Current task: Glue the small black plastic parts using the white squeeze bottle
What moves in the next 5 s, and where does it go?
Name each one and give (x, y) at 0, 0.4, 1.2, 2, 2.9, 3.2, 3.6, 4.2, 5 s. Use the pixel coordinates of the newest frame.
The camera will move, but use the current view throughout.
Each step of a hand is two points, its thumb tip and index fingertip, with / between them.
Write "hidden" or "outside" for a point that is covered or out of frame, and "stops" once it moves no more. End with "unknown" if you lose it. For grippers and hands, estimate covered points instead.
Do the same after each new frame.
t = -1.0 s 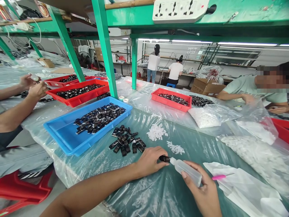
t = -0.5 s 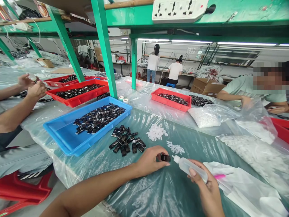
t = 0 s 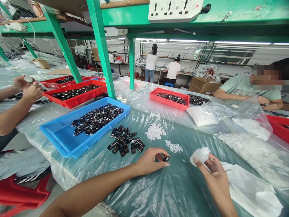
pink-handled pick tool: hidden hidden (236, 157) (201, 177) (197, 192) (196, 194) (196, 196) (238, 173) (220, 168)
small black plastic part: (164, 158) (166, 160) (168, 169) (167, 169) (167, 169) (168, 169) (168, 169) (168, 168) (167, 172)
left hand: (170, 166)/(171, 159) (170, 167)/(173, 163) (173, 177)/(178, 173) (171, 177)/(178, 174) (172, 176)/(178, 172) (173, 176)/(178, 172) (172, 176)/(177, 172) (172, 175)/(178, 171) (172, 180)/(177, 176)
right hand: (196, 160)/(201, 153) (203, 162)/(207, 154) (229, 160)/(231, 157) (195, 178)/(196, 175) (189, 189)/(190, 187) (190, 189)/(188, 187) (189, 189)/(186, 189) (226, 168)/(225, 159) (176, 165)/(173, 153)

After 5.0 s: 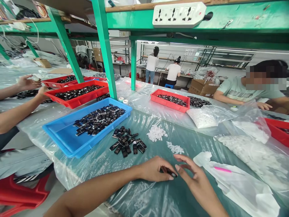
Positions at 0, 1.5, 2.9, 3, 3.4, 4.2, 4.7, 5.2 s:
small black plastic part: (170, 172) (170, 175) (171, 163) (172, 166) (171, 161) (172, 162) (172, 163) (172, 166)
left hand: (174, 181)/(180, 177) (174, 184)/(180, 179) (176, 169)/(175, 176) (176, 171)/(176, 177) (174, 166)/(178, 167) (174, 166)/(176, 170) (175, 167)/(177, 170) (175, 170)/(174, 177)
right hand: (179, 166)/(176, 154) (164, 144)/(161, 141) (176, 171)/(174, 159) (176, 171)/(173, 160) (187, 162)/(184, 160) (182, 164)/(180, 167) (182, 163)/(178, 162) (179, 164)/(174, 163)

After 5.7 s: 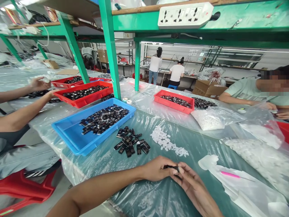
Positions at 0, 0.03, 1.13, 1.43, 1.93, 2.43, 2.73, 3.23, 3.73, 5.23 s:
small black plastic part: (173, 168) (173, 168) (148, 134) (117, 107) hidden hidden hidden hidden hidden hidden
small black plastic part: hidden hidden hidden hidden (138, 135) (138, 136) (160, 134) (173, 147) (174, 153) (182, 166)
left hand: (179, 171)/(181, 176) (179, 172)/(181, 176) (154, 136)/(159, 132) (121, 108)/(122, 103) (137, 137)/(141, 132) (140, 138)/(140, 136) (163, 139)/(162, 134) (174, 148)/(176, 148) (176, 159)/(176, 152) (181, 167)/(185, 158)
right hand: (182, 167)/(179, 165) (182, 167)/(179, 165) (193, 163)/(186, 163) (188, 165)/(180, 165) (202, 163)/(196, 165) (194, 170)/(193, 169) (195, 176)/(193, 173) (192, 177)/(189, 173) (192, 176)/(189, 172) (185, 169)/(178, 168)

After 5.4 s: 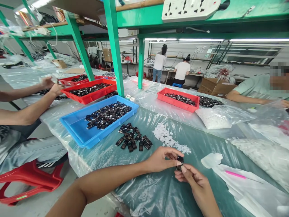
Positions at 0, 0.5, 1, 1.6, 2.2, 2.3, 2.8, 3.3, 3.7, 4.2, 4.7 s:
small black plastic part: (180, 163) (147, 128) hidden hidden hidden hidden hidden hidden hidden hidden hidden
small black plastic part: hidden hidden hidden (168, 148) (175, 162) (177, 164) (180, 159) (182, 160) (179, 167) (176, 160) (176, 162)
left hand: (183, 167)/(186, 156) (146, 130)/(149, 131) (141, 131)/(138, 129) (171, 143)/(173, 145) (179, 154)/(179, 158) (180, 156)/(178, 160) (176, 148)/(178, 161) (180, 158)/(181, 154) (184, 174)/(184, 175) (182, 169)/(181, 164) (182, 172)/(183, 165)
right hand: (183, 168)/(177, 166) (180, 173)/(174, 172) (178, 174)/(173, 174) (179, 173)/(175, 176) (178, 174)/(179, 167) (178, 174)/(179, 167) (187, 167)/(184, 163) (187, 166)/(184, 162) (184, 172)/(180, 162) (220, 168)/(223, 156) (208, 164)/(214, 157)

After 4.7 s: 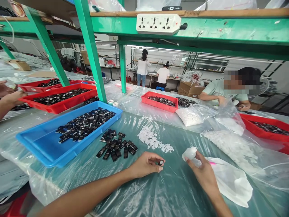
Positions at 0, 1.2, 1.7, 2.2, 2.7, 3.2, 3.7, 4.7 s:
white squeeze bottle: (191, 156) (184, 161) (179, 165) (181, 167) (180, 168) (180, 168) (178, 170) (181, 167)
right hand: (187, 159)/(192, 151) (188, 158)/(183, 161) (182, 161)/(178, 166) (181, 165)/(179, 161) (180, 167)/(179, 161) (180, 168)/(179, 161) (178, 170)/(178, 164) (182, 166)/(179, 162)

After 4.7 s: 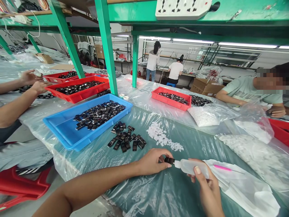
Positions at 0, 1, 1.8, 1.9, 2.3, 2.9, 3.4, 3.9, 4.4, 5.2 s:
right hand: (195, 167)/(191, 162) (197, 168)/(194, 162) (190, 172)/(192, 166) (192, 172)/(192, 165) (191, 172)/(192, 164) (191, 172)/(192, 166) (192, 173)/(192, 167) (193, 172)/(192, 166) (201, 170)/(196, 162) (202, 165)/(195, 160)

